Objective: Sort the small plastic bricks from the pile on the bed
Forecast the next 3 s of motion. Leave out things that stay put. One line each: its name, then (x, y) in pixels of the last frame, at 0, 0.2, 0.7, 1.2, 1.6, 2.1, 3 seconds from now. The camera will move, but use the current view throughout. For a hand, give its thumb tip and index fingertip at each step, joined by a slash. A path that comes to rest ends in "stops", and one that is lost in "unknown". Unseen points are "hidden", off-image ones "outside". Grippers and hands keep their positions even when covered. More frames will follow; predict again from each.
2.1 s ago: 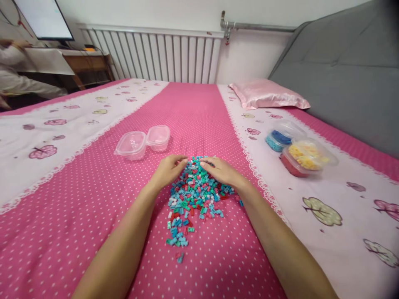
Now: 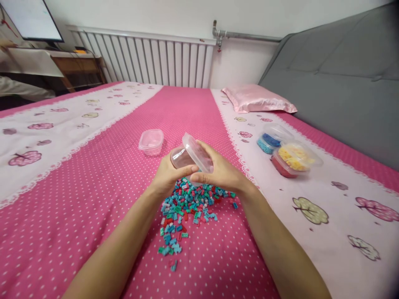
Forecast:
clear plastic container: (186, 156) (187, 159) (188, 162) (189, 165) (191, 167) (186, 162) (204, 153)
clear plastic lid: (198, 153) (198, 155) (197, 158) (199, 162) (202, 164) (214, 153) (190, 153)
left hand: (199, 167)/(195, 149) (198, 168)/(197, 151) (197, 168)/(200, 154) (198, 168)/(199, 157) (198, 168)/(196, 162) (177, 159)/(189, 151) (172, 151)/(181, 140)

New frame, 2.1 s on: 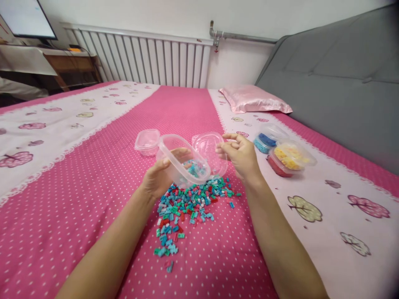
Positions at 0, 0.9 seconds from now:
clear plastic container: (182, 162) (200, 154)
clear plastic lid: (210, 153) (185, 153)
left hand: (173, 159)/(185, 151) (167, 151)/(177, 141)
right hand: (220, 144)/(221, 138) (215, 145)/(217, 149)

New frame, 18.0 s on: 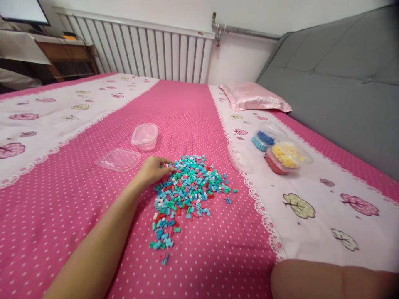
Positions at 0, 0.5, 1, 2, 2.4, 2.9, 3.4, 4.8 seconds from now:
handful of light blue bricks: hidden (156, 164) (160, 161) (184, 171) (187, 174) (184, 171) (189, 175) (187, 176)
left hand: (175, 168)/(173, 166) (166, 151)/(169, 149) (164, 154)/(168, 149) (179, 156)/(195, 160) (180, 157)/(198, 163) (177, 155)/(194, 161) (183, 158)/(199, 166) (182, 160)/(198, 167)

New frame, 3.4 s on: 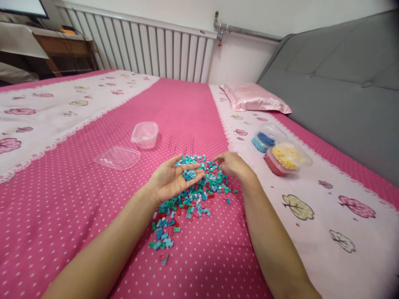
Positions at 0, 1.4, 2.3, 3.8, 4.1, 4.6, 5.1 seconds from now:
right hand: (223, 167)/(213, 162) (209, 162)/(207, 162) (209, 162)/(206, 161) (215, 170)/(209, 166) (214, 169)/(211, 167) (216, 171)/(212, 168) (204, 163)/(202, 158)

